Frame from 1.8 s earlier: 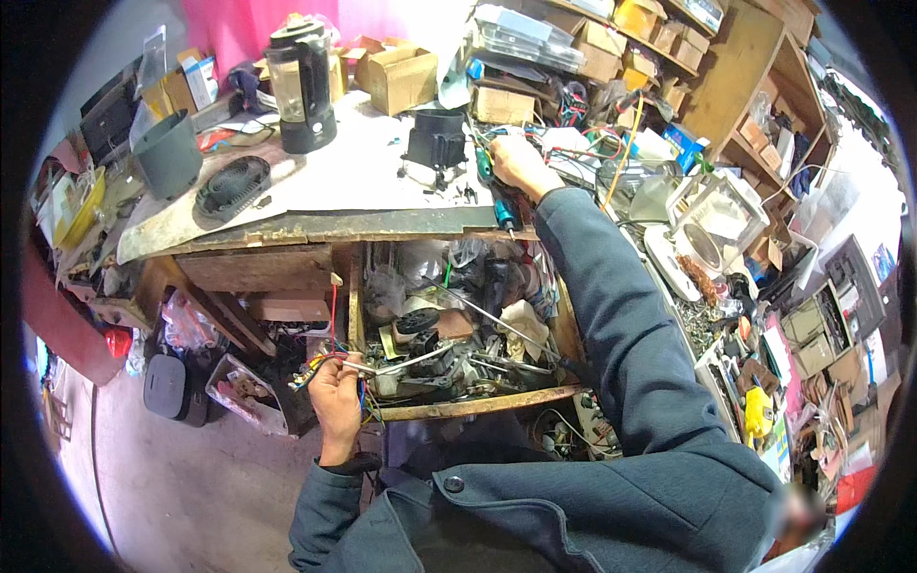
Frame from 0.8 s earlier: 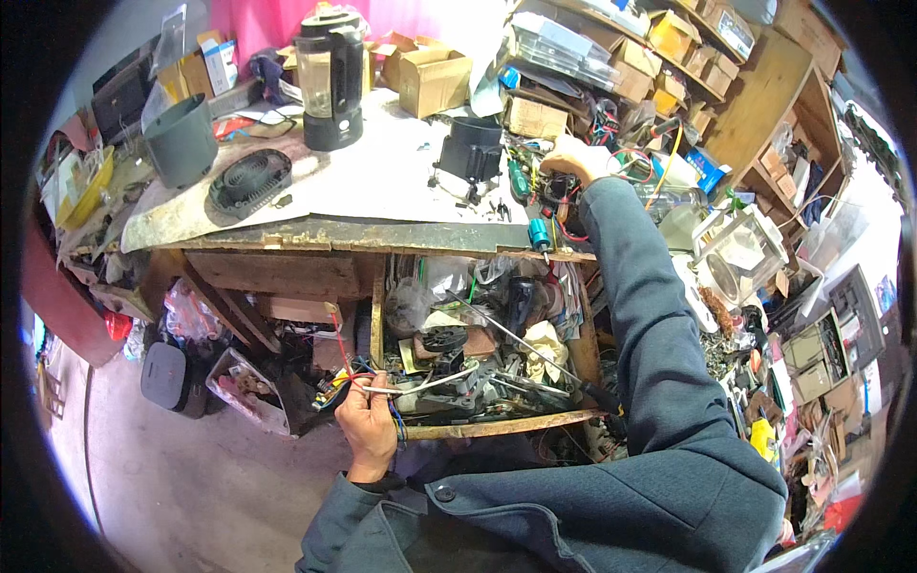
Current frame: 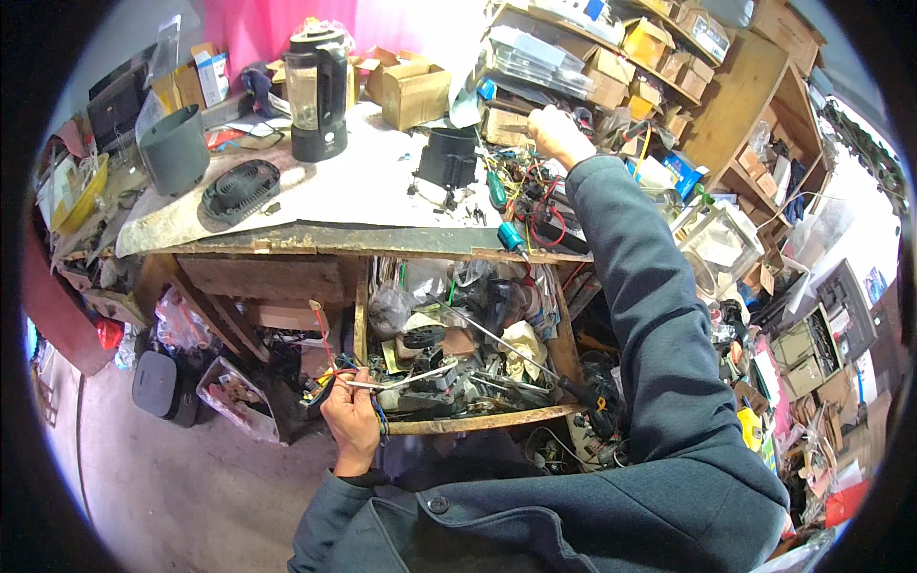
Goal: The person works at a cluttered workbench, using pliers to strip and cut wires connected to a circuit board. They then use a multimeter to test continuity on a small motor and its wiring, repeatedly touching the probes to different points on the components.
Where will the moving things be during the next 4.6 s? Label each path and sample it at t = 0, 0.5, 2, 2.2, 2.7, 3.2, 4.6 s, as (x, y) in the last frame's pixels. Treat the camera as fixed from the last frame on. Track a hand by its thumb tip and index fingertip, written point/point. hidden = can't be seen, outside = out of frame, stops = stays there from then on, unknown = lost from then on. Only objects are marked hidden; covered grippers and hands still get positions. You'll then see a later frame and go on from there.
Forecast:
dark metal scissors: (521, 130) (562, 133) (399, 412) (396, 414) (399, 424) (397, 421) (528, 186)
circuit board with wires: (318, 384) (321, 379) (298, 371) (302, 373) (299, 384) stops
left hand: (362, 371)/(363, 381) (358, 366)/(364, 364) (353, 382)/(333, 334) (351, 381)/(331, 337) (352, 386)/(328, 341) (351, 386)/(326, 342) (346, 378)/(330, 340)
right hand: (533, 126)/(535, 123) (546, 136)/(561, 143) (414, 427)/(438, 461) (403, 439)/(426, 459) (406, 456)/(426, 461) (405, 455)/(428, 462) (532, 193)/(548, 185)

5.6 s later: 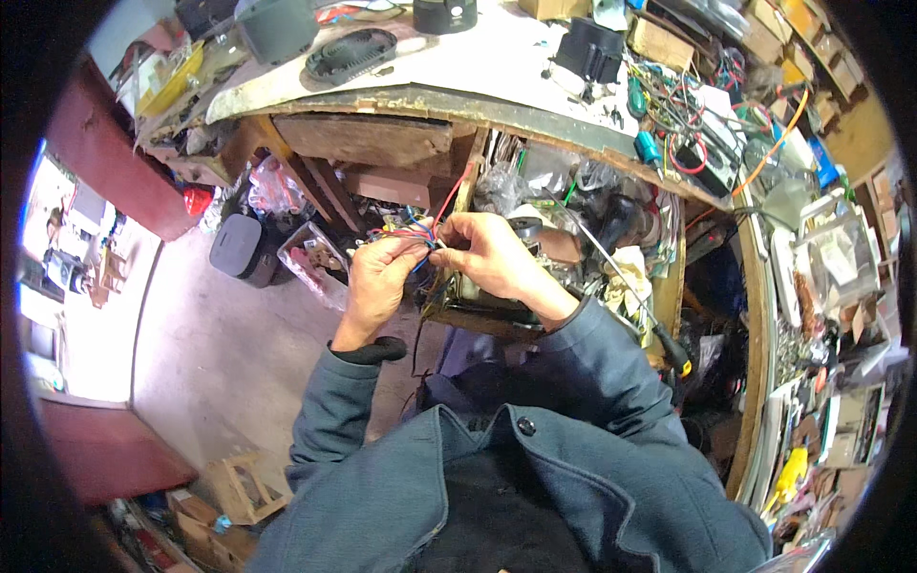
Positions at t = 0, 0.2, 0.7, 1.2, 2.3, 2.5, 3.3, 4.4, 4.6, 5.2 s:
circuit board with wires: (387, 232) (388, 234) (384, 234) (383, 232) (389, 234) (392, 235) (394, 248) (340, 180) (293, 165) (243, 153)
left hand: (425, 250)/(433, 230) (427, 251)/(436, 238) (425, 257)/(428, 241) (425, 257)/(428, 241) (422, 252)/(425, 235) (424, 252)/(427, 236) (332, 276)/(333, 263) (296, 199)/(281, 164) (242, 191)/(240, 167) (199, 197)/(201, 177)
right hand: (437, 260)/(443, 250) (443, 262)/(442, 249) (439, 263)/(444, 256) (436, 264)/(438, 252) (437, 251)/(445, 247) (437, 247)/(442, 239) (444, 238)/(445, 231) (471, 214)/(475, 210) (491, 200)/(498, 199) (534, 212)/(546, 209)

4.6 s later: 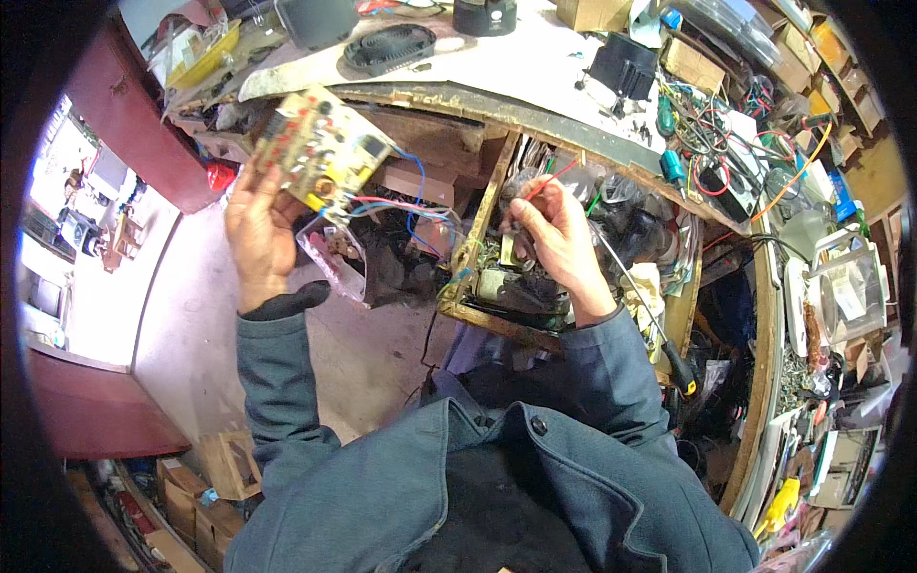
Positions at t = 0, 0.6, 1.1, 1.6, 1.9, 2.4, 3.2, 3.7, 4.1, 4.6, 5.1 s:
circuit board with wires: (324, 149) (276, 132) (326, 159) (363, 125) (445, 28) (492, 50) (538, 76) stops
electric motor with black fan: (558, 279) (558, 279) (558, 279) (558, 279) (558, 279) (558, 279) (558, 279) (551, 276) (549, 253) (555, 208) (543, 237)
left hand: (271, 169)/(271, 146) (227, 171)/(231, 152) (268, 176)/(268, 154) (306, 137)/(304, 111) (403, 21)/outside (546, 60)/(552, 53) (563, 272)/(567, 235) (537, 256)/(539, 245) (521, 237)/(531, 235) (495, 236)/(505, 232) (518, 264)/(523, 261)
right hand: (517, 202)/(523, 202) (558, 218)/(569, 216) (603, 287)/(630, 276) (609, 275)/(623, 283) (597, 268)/(606, 278) (589, 255)/(591, 251) (564, 259)/(580, 239) (544, 266)/(560, 222) (540, 277)/(565, 220) (564, 241)/(572, 175) (558, 277)/(563, 209)

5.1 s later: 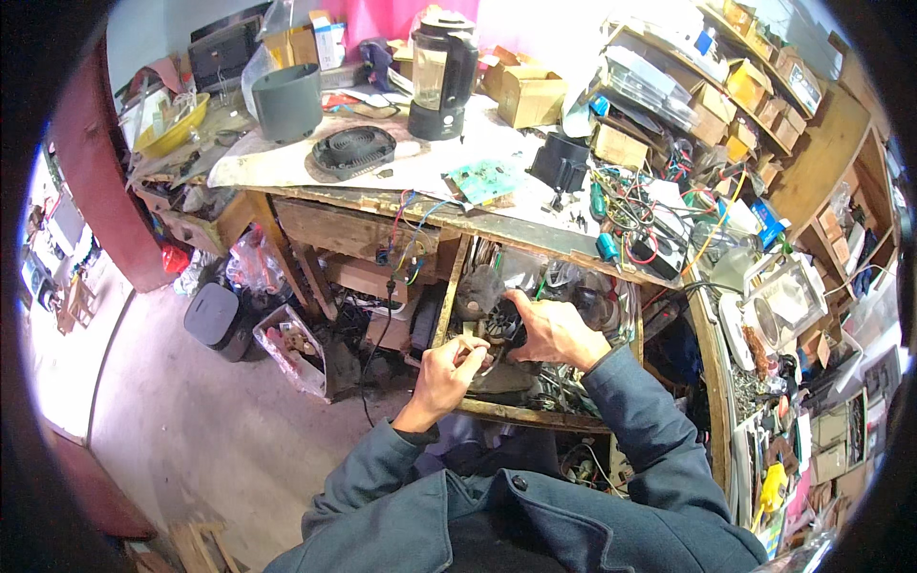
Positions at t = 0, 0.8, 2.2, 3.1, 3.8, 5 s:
electric motor with black fan: (500, 324) (554, 360) stops
right hand: (516, 356)/(513, 297) (560, 160)/(571, 142) (565, 172)/(560, 166) (588, 164)/(592, 160) (587, 158)/(595, 156) (574, 161)/(577, 154)

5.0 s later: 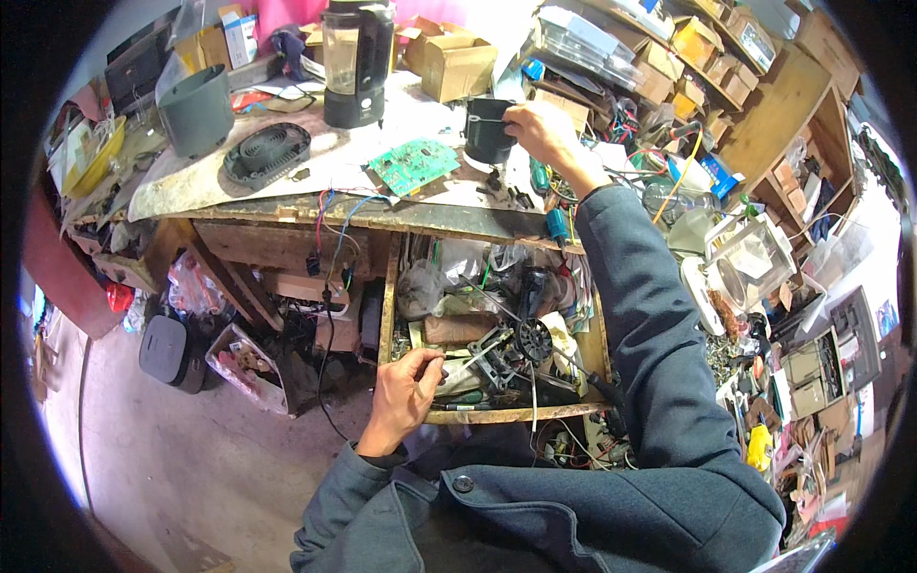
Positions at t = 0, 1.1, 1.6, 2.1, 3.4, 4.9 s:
black plastic motor housing: (489, 130) (512, 110) (464, 126) (323, 326) (170, 66) hidden
black oval vented cover: (266, 153) (266, 153) (266, 153) (266, 153) (266, 153) (196, 75)
left hand: (438, 362)/(438, 360) (438, 360)/(437, 359) (464, 402)/(456, 345) (287, 369)/(281, 290) (187, 71)/(155, 46) (180, 94)/(178, 71)
right hand: (510, 132)/(512, 124) (535, 117)/(537, 108) (503, 124)/(503, 131) (359, 311)/(361, 303) (348, 370)/(353, 359) (348, 366)/(351, 358)

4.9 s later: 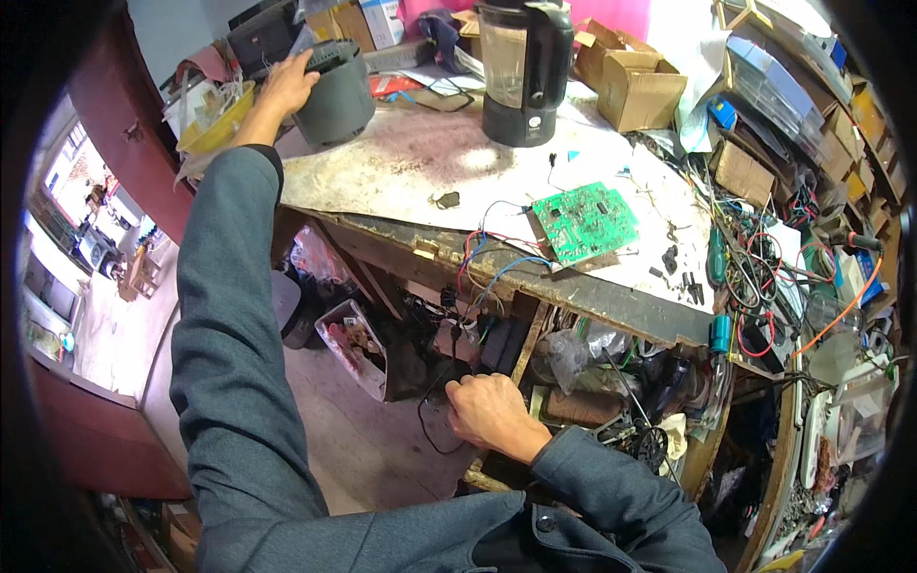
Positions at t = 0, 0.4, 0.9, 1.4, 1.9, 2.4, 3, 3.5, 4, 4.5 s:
electric motor with black fan: (636, 448) (636, 448) (636, 448) (636, 448) (615, 444) (660, 371) (649, 290) (652, 279) (652, 294) (646, 290)
left hand: (312, 73)/(309, 49) (337, 108)/(328, 77) (480, 348)/(484, 313) (525, 420)/(537, 399) (567, 456)/(574, 441) (578, 418)/(582, 386) (609, 316)/(615, 314) (603, 271)/(609, 256) (609, 306)/(611, 284) (582, 392)/(582, 359)
right hand: (458, 406)/(463, 398) (460, 397)/(468, 391) (455, 407)/(452, 387) (676, 407)/(680, 394) (622, 456)/(641, 414) (656, 414)/(696, 363) (645, 335)/(691, 277) (645, 328)/(685, 297) (642, 346)/(686, 322) (650, 349)/(682, 326)

